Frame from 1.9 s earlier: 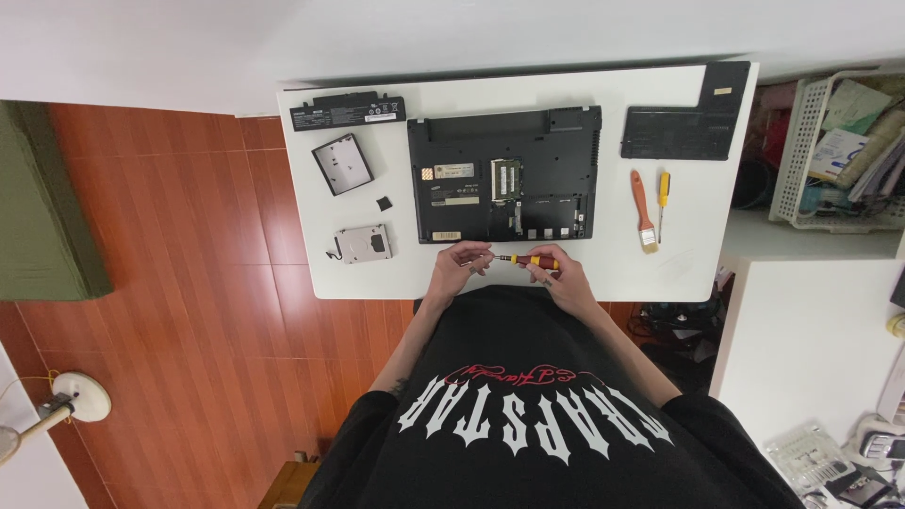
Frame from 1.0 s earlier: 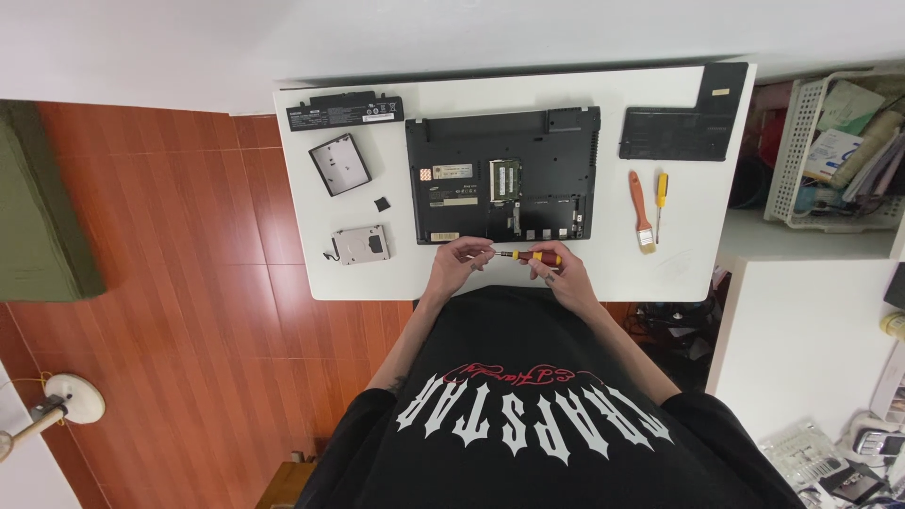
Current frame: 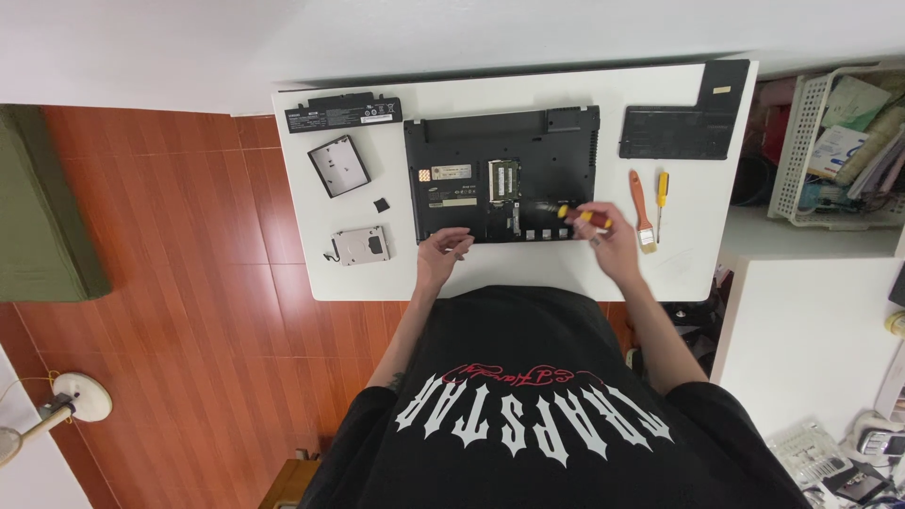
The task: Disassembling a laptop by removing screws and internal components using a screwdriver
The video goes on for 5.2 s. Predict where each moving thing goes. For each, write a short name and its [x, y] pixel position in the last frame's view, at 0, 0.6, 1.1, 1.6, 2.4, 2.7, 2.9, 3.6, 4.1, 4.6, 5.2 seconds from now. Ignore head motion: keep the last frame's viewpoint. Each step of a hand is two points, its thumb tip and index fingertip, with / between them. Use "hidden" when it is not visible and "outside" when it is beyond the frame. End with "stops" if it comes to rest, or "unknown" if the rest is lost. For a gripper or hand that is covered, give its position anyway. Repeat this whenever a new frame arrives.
red and yellow screwdriver: [583, 215] [660, 140] [664, 156] [634, 182] [579, 162] [563, 157] [561, 153] [560, 152] [554, 154] [555, 160] [561, 157]
left hand: [473, 243]/[467, 230] [452, 235]/[451, 227] [568, 199]/[585, 168] [565, 201]/[559, 178] [429, 218]/[429, 218] [423, 221]/[417, 215] [431, 226]/[408, 215] [432, 231]/[409, 218] [440, 249]/[410, 218] stops
right hand: [575, 218]/[580, 203] [657, 148]/[660, 131] [664, 161]/[667, 145] [631, 183]/[634, 171] [580, 171]/[582, 158] [563, 167]/[572, 160] [556, 158]/[572, 152] [550, 157]/[576, 143] [553, 159]/[561, 147] [552, 171]/[559, 150] [553, 166]/[570, 143]

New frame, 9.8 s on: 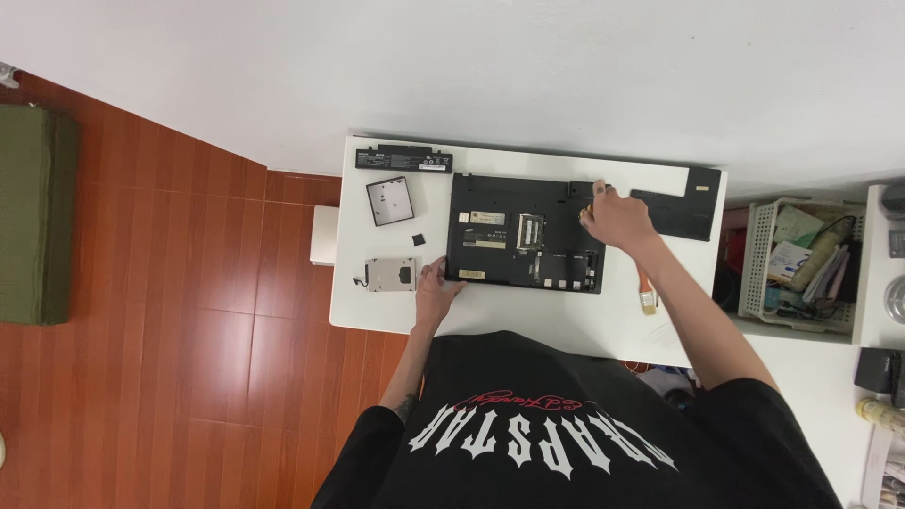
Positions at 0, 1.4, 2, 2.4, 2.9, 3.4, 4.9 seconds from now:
red and yellow screwdriver: [590, 208] [583, 213] [587, 211] [588, 218] [586, 213] [606, 220] [546, 305]
left hand: [465, 286]/[442, 258] [464, 285]/[442, 259] [463, 284]/[442, 259] [464, 285]/[443, 260] [464, 285]/[442, 259] [464, 283]/[443, 257] [399, 186]/[397, 180]
right hand: [589, 211]/[602, 188] [585, 219]/[592, 213] [585, 213]/[599, 202] [589, 224]/[600, 210] [587, 208]/[603, 206] [610, 213]/[620, 224] [553, 296]/[555, 307]

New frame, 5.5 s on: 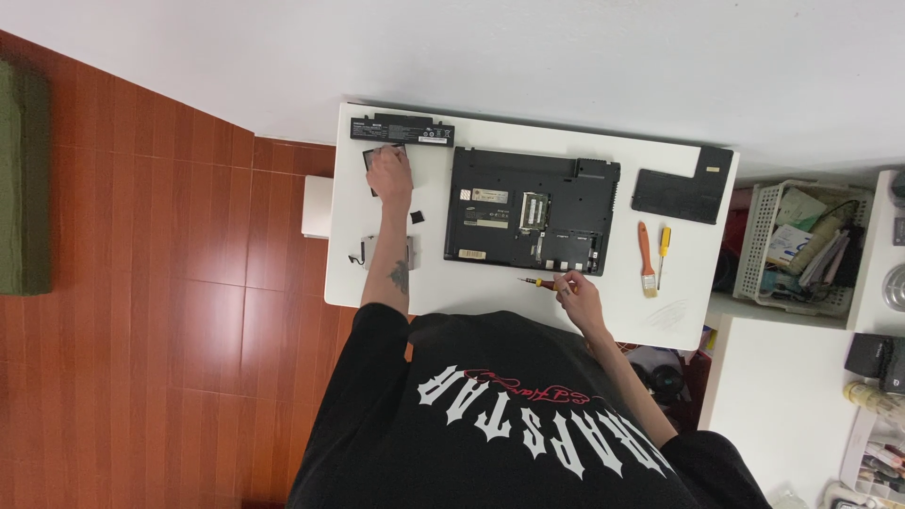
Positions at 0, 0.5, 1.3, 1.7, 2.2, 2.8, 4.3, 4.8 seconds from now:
red and yellow screwdriver: [549, 284] [532, 267] [528, 257] [524, 252] [521, 245] [518, 244] [460, 143] [455, 138]
left hand: [398, 156]/[398, 156] [476, 244]/[479, 240] [488, 244]/[494, 243] [483, 239]/[488, 238] [481, 232]/[487, 231] [486, 232]/[490, 232] [432, 253]/[437, 255] [431, 254]/[437, 254]
right hand: [556, 276]/[557, 287] [537, 265]/[535, 263] [528, 258]/[529, 249] [521, 254]/[522, 244] [522, 244]/[521, 238] [516, 249]/[517, 238] [463, 146]/[465, 142] [455, 146]/[462, 136]

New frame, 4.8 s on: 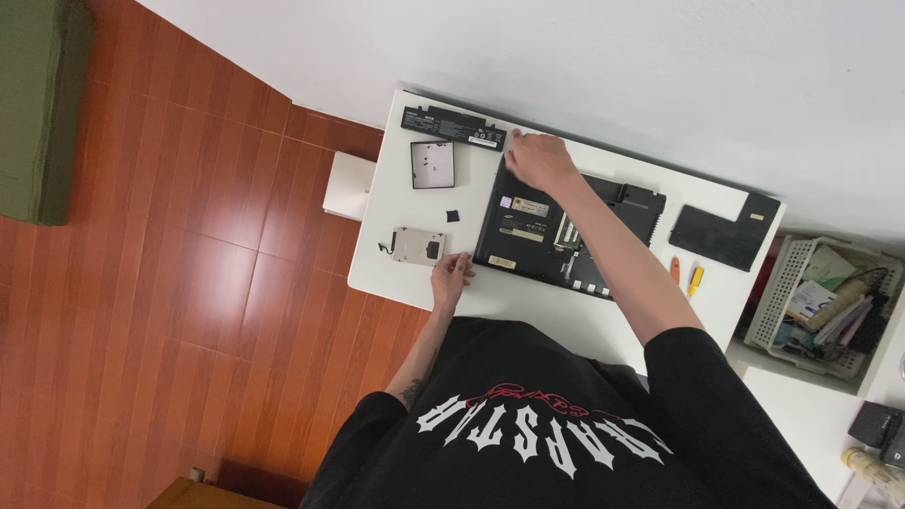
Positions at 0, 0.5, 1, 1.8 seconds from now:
red and yellow screwdriver: [512, 146] [510, 145] [510, 145] [521, 162]

